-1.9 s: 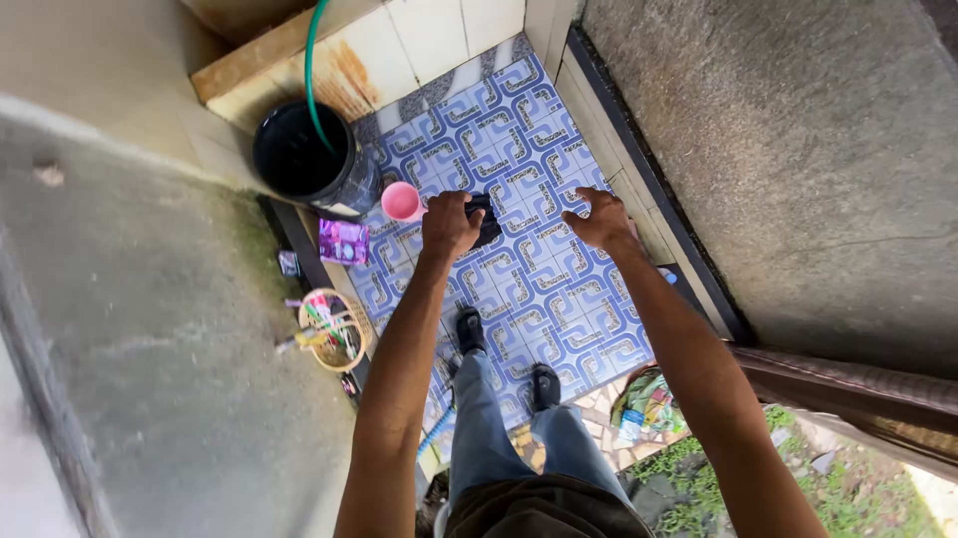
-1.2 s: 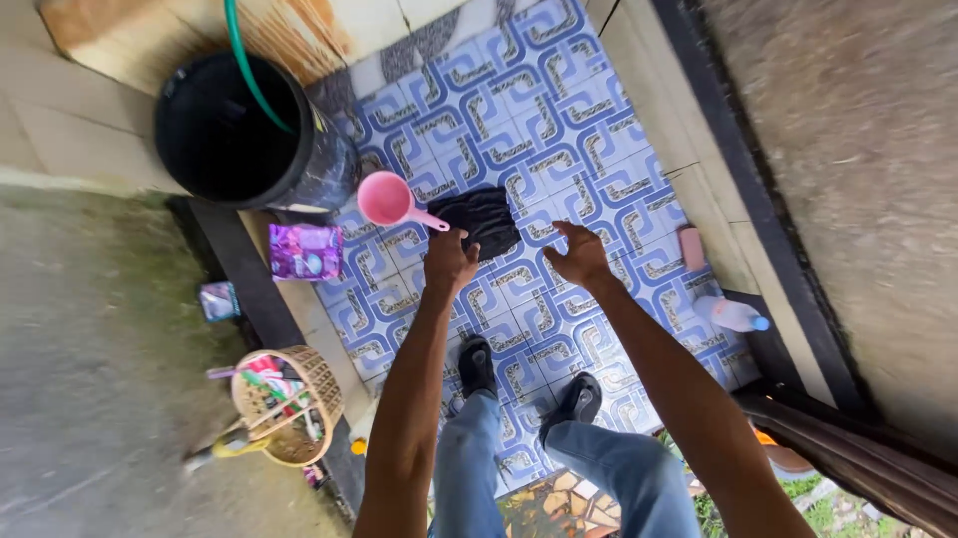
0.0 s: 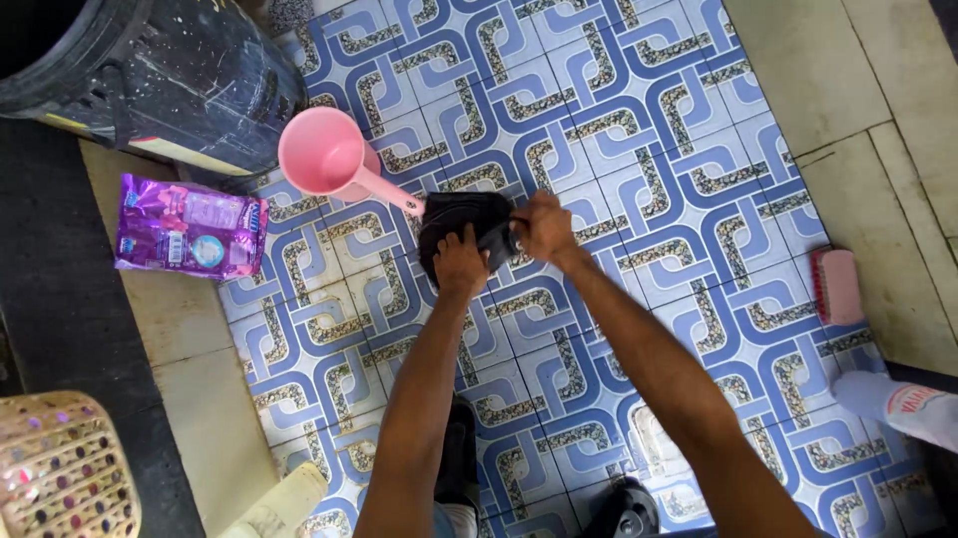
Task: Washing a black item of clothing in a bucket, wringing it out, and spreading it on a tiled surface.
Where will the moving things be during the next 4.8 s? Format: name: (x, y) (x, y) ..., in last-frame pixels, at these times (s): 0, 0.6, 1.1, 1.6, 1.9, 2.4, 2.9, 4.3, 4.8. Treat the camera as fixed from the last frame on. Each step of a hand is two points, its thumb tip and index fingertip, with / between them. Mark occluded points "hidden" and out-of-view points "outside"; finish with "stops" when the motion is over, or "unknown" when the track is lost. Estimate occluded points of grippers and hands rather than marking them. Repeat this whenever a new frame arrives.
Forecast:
black cloth: (465, 227) (645, 170) (696, 145) (478, 128) (409, 133) (459, 161) (572, 176) (583, 205) (540, 229)
left hand: (488, 254)/(469, 222) (637, 133)/(629, 129) (726, 145)/(727, 118) (485, 97)/(487, 121) (404, 107)/(432, 139) (438, 102)/(456, 129) (559, 171)/(565, 155) (549, 201)/(537, 170) (488, 199)/(483, 170)
right hand: (514, 227)/(512, 218) (684, 153)/(665, 154) (724, 139)/(668, 149) (503, 124)/(494, 145) (447, 145)/(448, 165) (476, 137)/(475, 166) (609, 146)/(609, 149) (603, 184)/(629, 174) (584, 192)/(587, 180)

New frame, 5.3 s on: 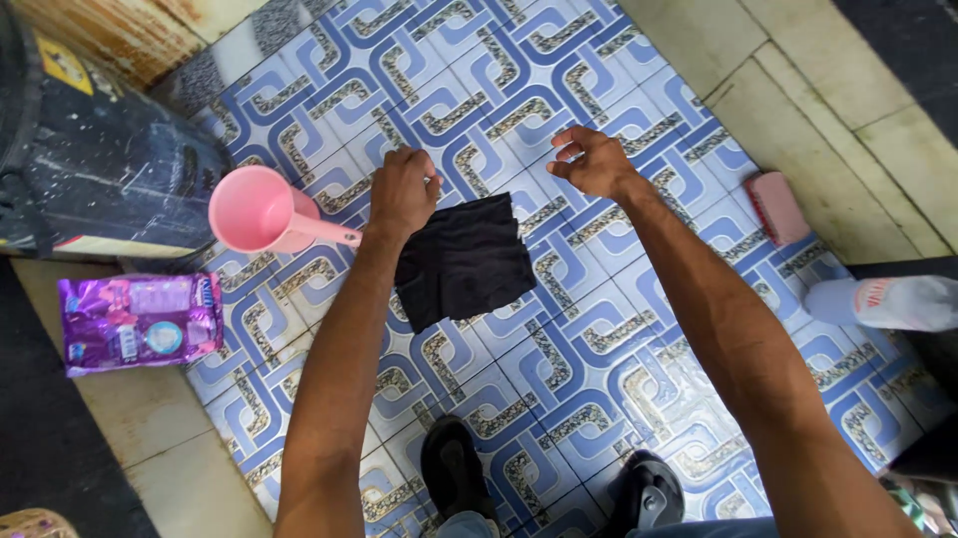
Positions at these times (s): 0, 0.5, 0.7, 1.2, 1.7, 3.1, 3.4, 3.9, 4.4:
plastic bottle with blue cap: (886, 302) (886, 302) (886, 302) (876, 290) (894, 207) (609, 169) (585, 181) (623, 196) (645, 193)
left hand: (438, 179)/(428, 176) (737, 132)/(730, 102) (891, 185)/(900, 149) outside outside (567, 143)/(577, 125) (535, 168)/(548, 155) (662, 133)/(648, 113) (675, 124)/(629, 108)
right hand: (549, 168)/(555, 146) (847, 150)/(869, 110) outside outside (916, 289)/outside (665, 244)/(668, 163) (652, 244)/(635, 172) (615, 254)/(614, 190) (635, 238)/(647, 165)

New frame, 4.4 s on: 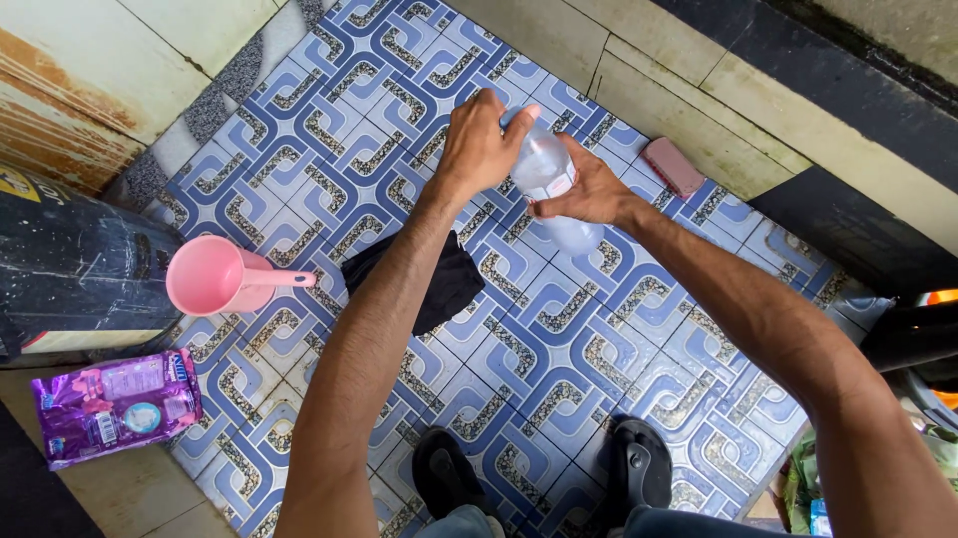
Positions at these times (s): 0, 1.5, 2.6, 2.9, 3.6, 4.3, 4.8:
plastic bottle with blue cap: (548, 176) (621, 175) (708, 167) (776, 185) (798, 218) stops
pink scrub brush: (674, 167) (674, 167) hidden hidden (685, 163) (662, 178) (570, 295)
left hand: (536, 110)/(501, 106) (523, 130)/(511, 123) (706, 145)/(702, 120) (782, 160)/(801, 107) (716, 187)/(721, 149) (607, 200)/(607, 170) (567, 296)/(572, 277)
right hand: (536, 214)/(534, 151) (609, 202)/(627, 145) (696, 217)/(702, 141) (753, 223)/(781, 160) (743, 260)/(759, 280) (683, 197)/(682, 169) (586, 305)/(573, 284)

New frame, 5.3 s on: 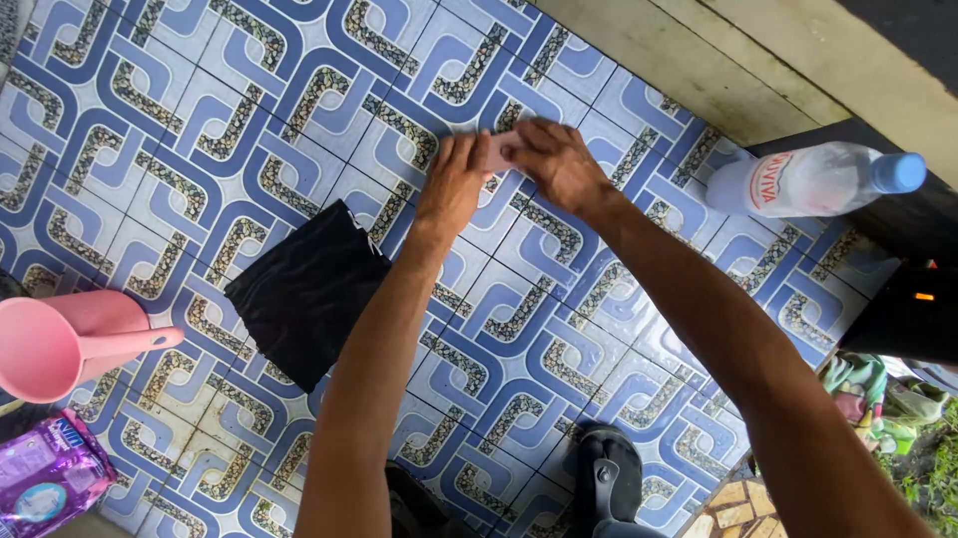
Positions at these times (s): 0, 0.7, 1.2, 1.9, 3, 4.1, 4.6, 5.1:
pink scrub brush: (503, 149) (478, 214) (546, 262) (641, 107) (658, 132) (579, 296) (534, 212) (517, 84)
left hand: (492, 179)/(486, 134) (477, 234)/(466, 197) (529, 277)/(532, 248) (614, 124)/(623, 97) (623, 146)/(630, 122) (552, 308)/(560, 284) (524, 227)/(519, 207) (509, 94)/(503, 79)
right hand: (520, 175)/(506, 154) (511, 228)/(480, 205) (573, 276)/(546, 252) (651, 135)/(639, 110) (672, 167)/(658, 143) (599, 308)/(571, 289) (568, 232)/(529, 213) (541, 108)/(517, 83)

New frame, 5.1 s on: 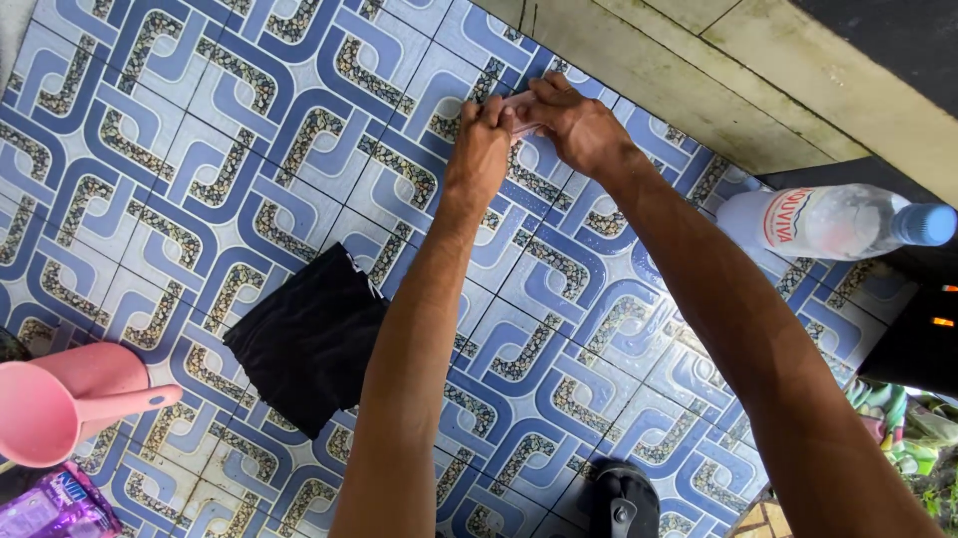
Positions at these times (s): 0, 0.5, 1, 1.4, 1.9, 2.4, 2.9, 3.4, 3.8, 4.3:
pink scrub brush: (519, 112) (561, 171) (598, 313) (609, 203) (634, 109) (611, 206) (541, 283) (431, 155) (424, 170) (505, 300)
left hand: (511, 121)/(503, 105) (543, 186)/(546, 164) (592, 339)/(586, 312) (589, 226)/(593, 199) (606, 132)/(619, 99) (585, 222)/(597, 197) (528, 302)/(529, 280) (419, 163)/(407, 148) (414, 172)/(407, 164) (502, 318)/(491, 295)
right hand: (544, 132)/(519, 110) (578, 193)/(559, 175) (621, 335)/(598, 320) (638, 229)/(609, 208) (642, 138)/(640, 114) (623, 241)/(613, 216) (563, 310)/(536, 291) (450, 177)/(428, 162) (448, 190)/(430, 171) (530, 320)/(503, 303)

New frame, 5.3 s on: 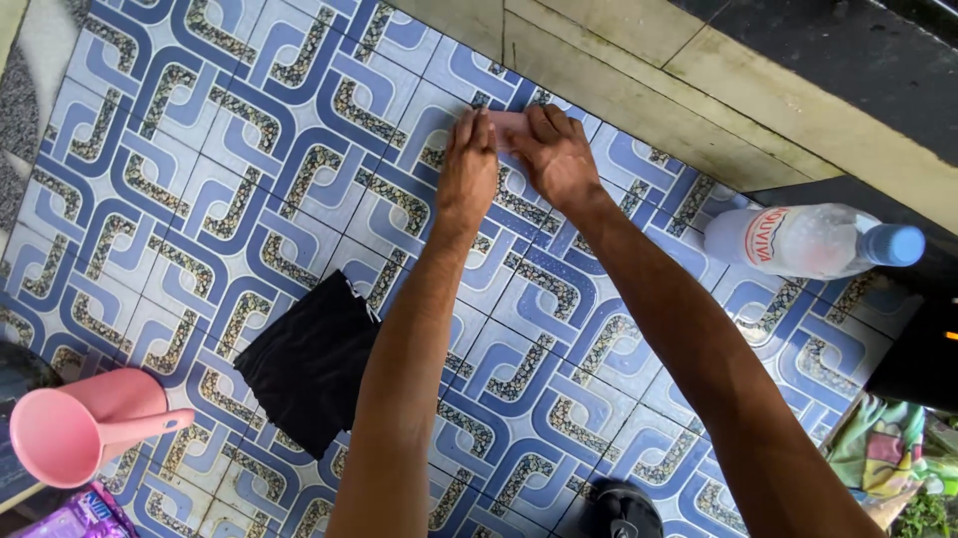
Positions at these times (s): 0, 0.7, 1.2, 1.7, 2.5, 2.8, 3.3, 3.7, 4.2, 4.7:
pink scrub brush: (507, 129) (657, 153) (622, 246) (548, 276) (481, 183) (471, 286) (466, 191) (482, 116) (403, 23) (490, 69)
left hand: (491, 140)/(483, 114) (625, 183)/(644, 142) (598, 283)/(610, 245) (532, 328)/(544, 286) (471, 239)/(472, 182) (464, 343)/(464, 287) (463, 231)/(457, 191) (476, 161)/(473, 112) (399, 75)/(388, 16) (479, 116)/(480, 66)
right hand: (516, 156)/(510, 136) (661, 185)/(649, 158) (643, 280)/(620, 244) (582, 295)/(552, 285) (503, 204)/(475, 177) (500, 297)/(462, 281) (486, 211)/(459, 198) (491, 144)/(480, 128) (419, 59)/(405, 34) (510, 113)/(493, 85)

